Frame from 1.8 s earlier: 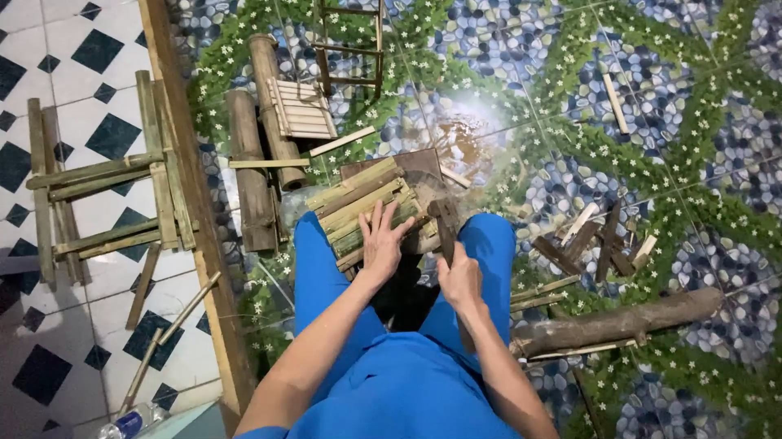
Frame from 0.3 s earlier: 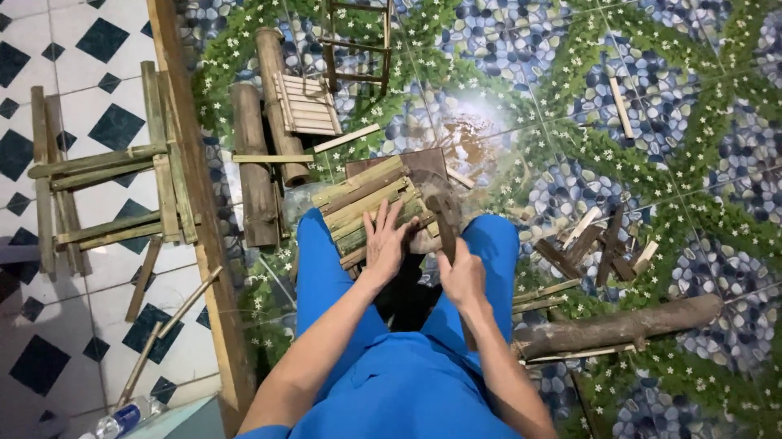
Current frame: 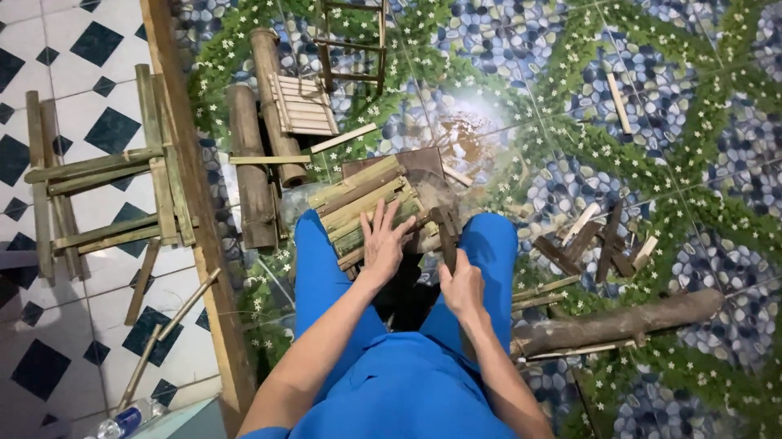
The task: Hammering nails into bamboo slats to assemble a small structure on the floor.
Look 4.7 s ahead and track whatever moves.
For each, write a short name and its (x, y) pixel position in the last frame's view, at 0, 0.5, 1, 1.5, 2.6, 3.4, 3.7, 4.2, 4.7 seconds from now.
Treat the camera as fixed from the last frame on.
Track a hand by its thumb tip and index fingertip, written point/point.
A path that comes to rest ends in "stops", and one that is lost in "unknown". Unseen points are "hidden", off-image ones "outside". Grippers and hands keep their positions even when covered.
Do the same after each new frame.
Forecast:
claw hammer with dark handle: (450, 251) (448, 247) (450, 252) (448, 250) (448, 261) (453, 257) (453, 255) (442, 252) (432, 240)
green bamboo slat panel: (367, 210) (367, 209) (367, 210) (367, 209) (368, 211) (372, 212) (379, 212) (389, 216) (392, 222)
left hand: (401, 236)/(419, 221) (404, 237)/(417, 223) (403, 234)/(418, 222) (403, 236)/(417, 222) (351, 228)/(340, 215) (334, 202)/(325, 205) (344, 211)/(337, 206) (359, 219)/(353, 217) (370, 242)/(361, 250)
right hand: (441, 267)/(446, 259) (441, 263)/(450, 250) (443, 267)/(449, 257) (439, 269)/(446, 259) (442, 279)/(453, 265) (444, 269)/(450, 271) (441, 274)/(448, 274) (433, 264)/(438, 261) (419, 253)/(433, 237)

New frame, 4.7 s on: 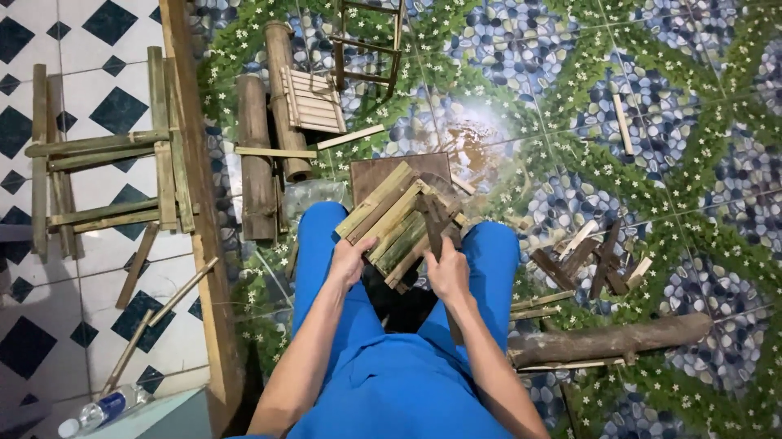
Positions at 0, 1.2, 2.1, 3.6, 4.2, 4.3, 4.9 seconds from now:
claw hammer with dark handle: (437, 244) (452, 239) (445, 240) (474, 270) (474, 269) (476, 267) (459, 250)
green bamboo slat panel: (396, 223) (390, 235) stops
left hand: (373, 241)/(363, 249) (377, 234)/(360, 232) (378, 229)/(345, 232) (366, 239)/(340, 237) (412, 222)/(409, 213) stops
right hand: (423, 256)/(438, 241) (442, 248)/(445, 249) (437, 251)/(447, 251) (459, 266)/(463, 272) (458, 267)/(461, 272) (459, 266)/(462, 271) (447, 261)/(452, 252)

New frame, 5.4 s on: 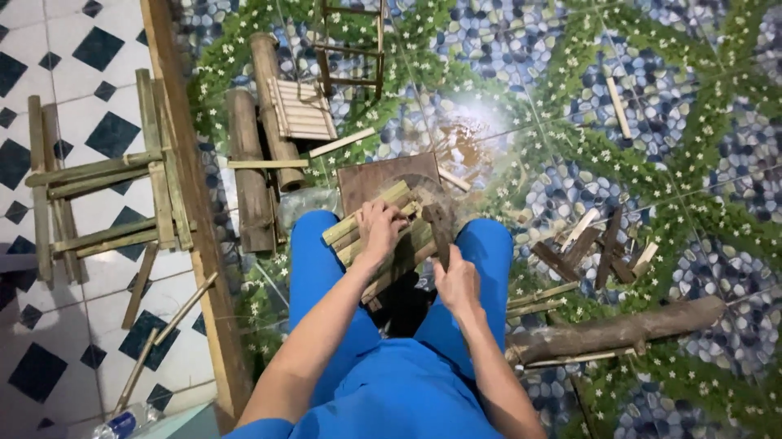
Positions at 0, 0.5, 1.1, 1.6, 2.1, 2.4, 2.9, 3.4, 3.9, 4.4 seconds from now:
claw hammer with dark handle: (444, 250) (446, 249) (442, 236) (434, 229) (434, 229) (430, 228) (424, 220) (445, 256) (450, 266) (457, 268)
left hand: (405, 224)/(401, 221) (403, 226)/(400, 222) (397, 228)/(391, 199) (396, 224)/(394, 197) (397, 227)/(394, 201) (393, 229)/(394, 203) (389, 230)/(393, 201) (402, 225)/(391, 195) (358, 220)/(354, 224) (344, 225)/(341, 219)
right hand: (434, 267)/(442, 252) (433, 263)/(440, 256) (434, 249)/(440, 239) (425, 241)/(435, 224) (425, 246)/(434, 231) (424, 242)/(430, 231) (416, 229)/(430, 213) (433, 260)/(437, 267) (438, 270)/(438, 272) (445, 272)/(447, 276)

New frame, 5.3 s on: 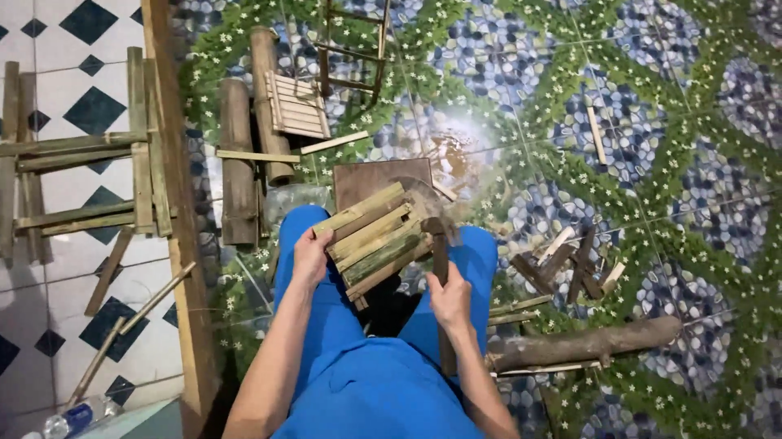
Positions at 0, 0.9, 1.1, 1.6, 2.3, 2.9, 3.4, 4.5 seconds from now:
claw hammer with dark handle: (441, 267) (442, 264) (438, 255) (436, 255) (448, 267) (456, 268) (458, 271) (437, 265)
green bamboo slat panel: (374, 239) (374, 240) (374, 239) (374, 239) (379, 237) (390, 227) (384, 231) (368, 217)
left hand: (332, 230)/(328, 223) (336, 231)/(328, 221) (338, 234)/(327, 222) (342, 234)/(329, 219) (352, 232)/(340, 226) (377, 209)/(369, 201) (355, 215)/(349, 216) (400, 251)/(409, 224)
right hand: (431, 276)/(434, 280) (431, 272)/(435, 270) (427, 266)/(432, 261) (427, 264)/(430, 262) (435, 271)/(439, 277) (444, 270)/(445, 273) (444, 273)/(447, 286) (428, 275)/(434, 270)

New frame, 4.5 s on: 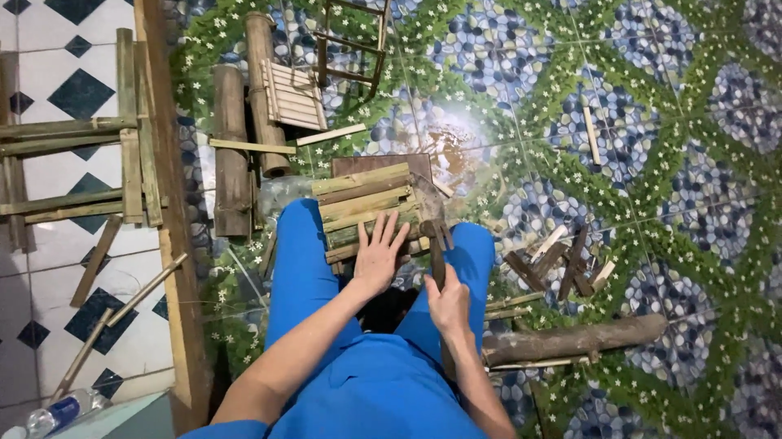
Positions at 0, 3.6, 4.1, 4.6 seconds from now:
right hand: (429, 274)/(434, 270) (414, 270)/(419, 262) stops

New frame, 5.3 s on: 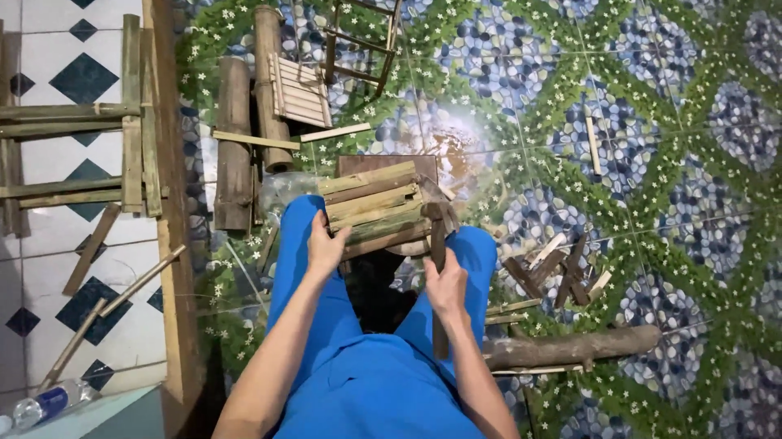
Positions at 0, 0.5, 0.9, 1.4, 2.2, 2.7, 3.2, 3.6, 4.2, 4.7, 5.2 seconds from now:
claw hammer with dark handle: (439, 250) (439, 234) (438, 238) (408, 257) (442, 265) (425, 254) (414, 251) (417, 258) (409, 252) (410, 242) (412, 238)
green bamboo slat panel: (375, 210) (379, 211) (380, 211) (379, 213) (410, 213) (425, 215) stops
left hand: (349, 228)/(319, 212) (351, 231)/(328, 216) (352, 231)/(331, 215) (347, 232)/(336, 212) (384, 224)/(373, 198) (383, 232)/(378, 219) (383, 233)/(378, 224) (377, 239)/(379, 226) stops
right hand: (429, 262)/(435, 256) (429, 246)/(433, 246) (427, 248)/(429, 248) (398, 270)/(402, 264) (432, 277)/(433, 275) (416, 266)/(419, 259) (403, 262)/(409, 255) (409, 269)/(413, 263) (403, 260)/(408, 262) (402, 252)/(408, 246) (403, 248)/(415, 237)

